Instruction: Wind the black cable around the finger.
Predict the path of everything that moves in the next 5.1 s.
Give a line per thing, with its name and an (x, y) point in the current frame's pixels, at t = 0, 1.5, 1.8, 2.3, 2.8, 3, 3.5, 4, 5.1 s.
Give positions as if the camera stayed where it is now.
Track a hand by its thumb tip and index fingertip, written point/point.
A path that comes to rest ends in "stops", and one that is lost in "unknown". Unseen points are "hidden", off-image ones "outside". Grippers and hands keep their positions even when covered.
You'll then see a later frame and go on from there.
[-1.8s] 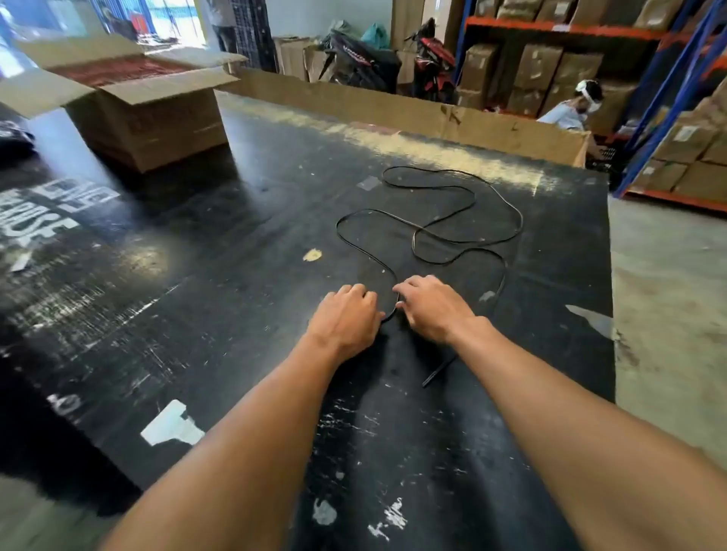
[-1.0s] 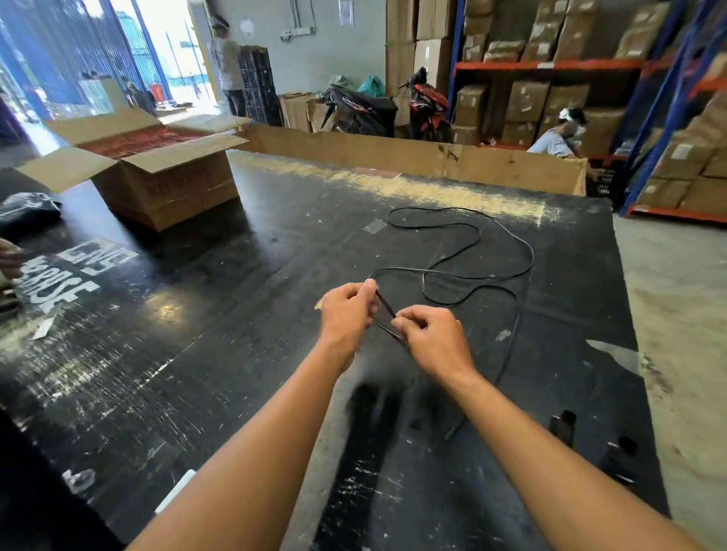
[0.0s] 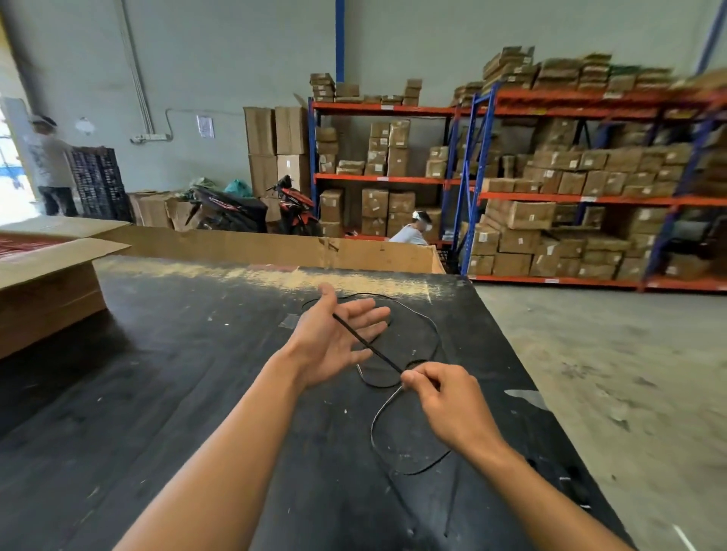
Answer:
black cable: (395, 369) (404, 372) (384, 352) (336, 326) (401, 318) (374, 327) (349, 395) (314, 347) (274, 337)
left hand: (327, 282)/(377, 307) (367, 311)/(424, 349) (344, 310)/(390, 340) unknown
right hand: (406, 370)/(404, 390) (428, 317)/(435, 320) (399, 283)/(412, 288) (391, 339)/(391, 331) (412, 375)/(409, 396) (375, 376)/(370, 392) (363, 266)/(369, 283) (338, 349)/(333, 379) (300, 396)/(304, 407)

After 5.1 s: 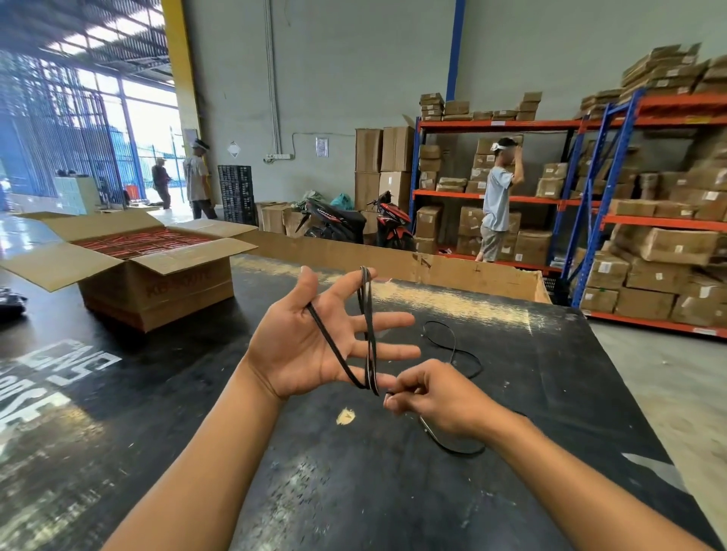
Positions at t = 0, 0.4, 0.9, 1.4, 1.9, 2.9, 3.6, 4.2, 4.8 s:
black cable: (370, 341) (389, 392) (379, 345) (367, 307) (387, 370) (402, 326) (399, 317) (382, 313) (369, 297)
left hand: (330, 267)/(393, 279) (359, 304)/(422, 326) (343, 283)/(391, 298) (324, 249)/(380, 261) (350, 285)/(426, 309) (373, 261)/(425, 284) (361, 257)/(406, 273) (343, 250)/(401, 259) (334, 242)/(389, 248)
right hand: (387, 402)/(389, 413) (409, 301)/(406, 308) (391, 294)/(392, 307) (379, 389)/(372, 416) (425, 328)/(416, 334) (419, 269)/(422, 285) (402, 407)/(387, 423) (397, 405)/(404, 419) (397, 414)/(395, 422)

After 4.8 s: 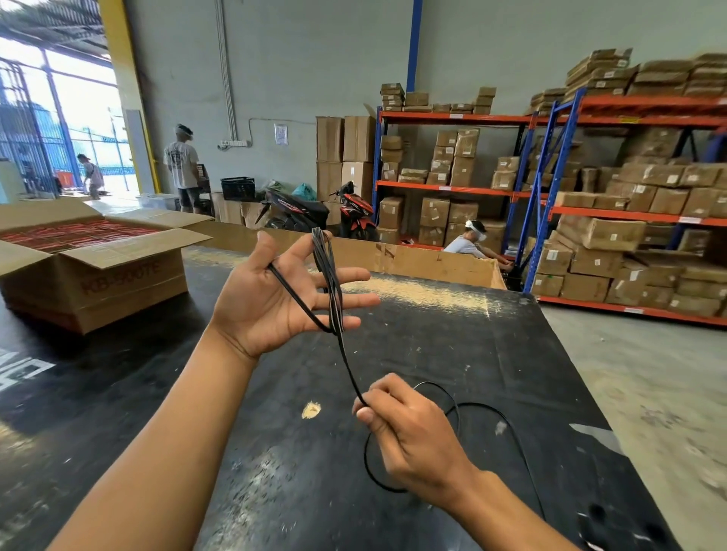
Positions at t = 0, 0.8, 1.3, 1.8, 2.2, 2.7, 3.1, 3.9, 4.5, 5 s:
black cable: (331, 286) (346, 365) (365, 417) (357, 393) (344, 346) (310, 299) (307, 305) (352, 379) (341, 307) (342, 304)
left hand: (292, 229)/(350, 235) (311, 290)/(384, 307) (338, 331)/(402, 359) (338, 321)/(383, 347) (311, 290)/(361, 314) (266, 247)/(321, 259) (260, 244)/(327, 252) (334, 303)/(388, 329) (305, 252)/(363, 275) (308, 237)/(373, 259)
right hand: (362, 405)/(361, 412) (370, 358)/(380, 358) (390, 309)/(391, 300) (370, 298)/(399, 298) (358, 318)/(364, 344) (344, 383)/(332, 413) (359, 366)/(351, 384) (376, 283)/(379, 294) (355, 351)/(351, 378) (358, 393)/(356, 413)

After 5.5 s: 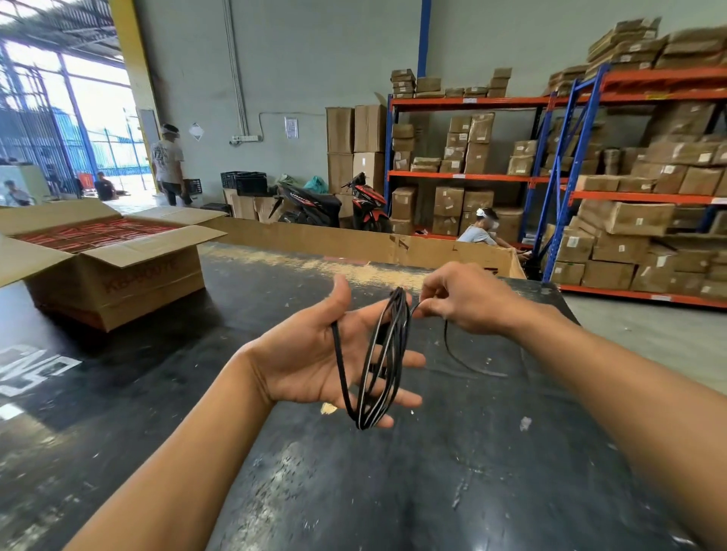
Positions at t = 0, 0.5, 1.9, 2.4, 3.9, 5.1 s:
black cable: (382, 361) (381, 386) (378, 284) (373, 290) (423, 319) (441, 305)
left hand: (355, 277)/(429, 310) (372, 311)/(423, 350) (337, 229)/(389, 250) (337, 216)/(414, 237) (389, 257)/(446, 286) (412, 252)/(459, 276)
right hand: (412, 310)/(423, 318) (417, 292)/(426, 300) (394, 377)/(388, 414) (393, 360)/(390, 390) (439, 313)/(430, 315) (453, 316)/(462, 314)

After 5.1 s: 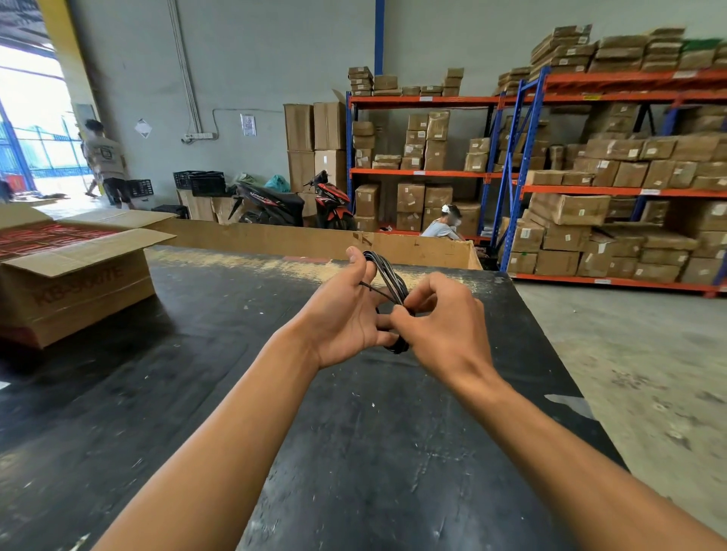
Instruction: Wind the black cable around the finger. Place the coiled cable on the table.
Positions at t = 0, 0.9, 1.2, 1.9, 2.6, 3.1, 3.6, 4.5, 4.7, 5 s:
black cable: (389, 298) (404, 324) (414, 335) (444, 335) (451, 339) (449, 342) (485, 350) (648, 515) outside outside
left hand: (359, 246)/(406, 269) (409, 300)/(378, 301) (413, 306)/(412, 274) (437, 284)/(425, 320) (438, 282)/(426, 319) (440, 281)/(432, 325) (474, 285)/(469, 332) (609, 414)/(587, 465) (595, 468)/(575, 519) (549, 474)/(549, 538)
right hand: (400, 307)/(408, 304) (427, 310)/(436, 332) (431, 317)/(445, 339) (480, 305)/(457, 316) (495, 331)/(499, 335) (472, 346)/(486, 318) (515, 354)/(516, 380) (695, 468)/(650, 433) (642, 546)/(607, 492) (591, 540)/outside

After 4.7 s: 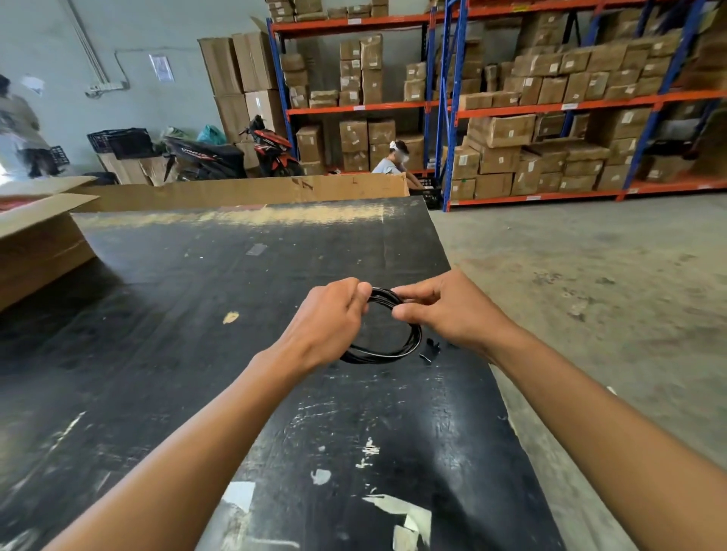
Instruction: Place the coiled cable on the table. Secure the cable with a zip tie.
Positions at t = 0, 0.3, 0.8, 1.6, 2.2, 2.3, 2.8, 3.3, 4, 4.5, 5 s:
black cable: (379, 326) (373, 340) (371, 362) (381, 357) (375, 341) (378, 336) (382, 312) (381, 301) (388, 306) (379, 296) (382, 296)
small black strap tie: (431, 350) (431, 350) (431, 350) (431, 350) (428, 333) (428, 330) (426, 316) (424, 290) (412, 288) (397, 275) (396, 272)
left hand: (364, 277)/(360, 307) (361, 295)/(359, 326) (368, 325)/(374, 336) (378, 324)/(371, 344) (369, 309)/(361, 329) (371, 304)/(364, 322) (373, 281)/(369, 300) (372, 271)/(369, 289) (398, 280)/(402, 288) (385, 270)/(389, 277) (382, 265)/(386, 273)
right hand: (392, 312)/(384, 294) (388, 327)/(394, 338) (390, 350)/(400, 367) (428, 359)/(444, 346) (428, 333)/(431, 348) (432, 328)/(437, 342) (426, 299)/(429, 311) (423, 300)/(423, 293) (419, 283)/(416, 284) (407, 278)/(404, 277) (405, 284)/(395, 271)

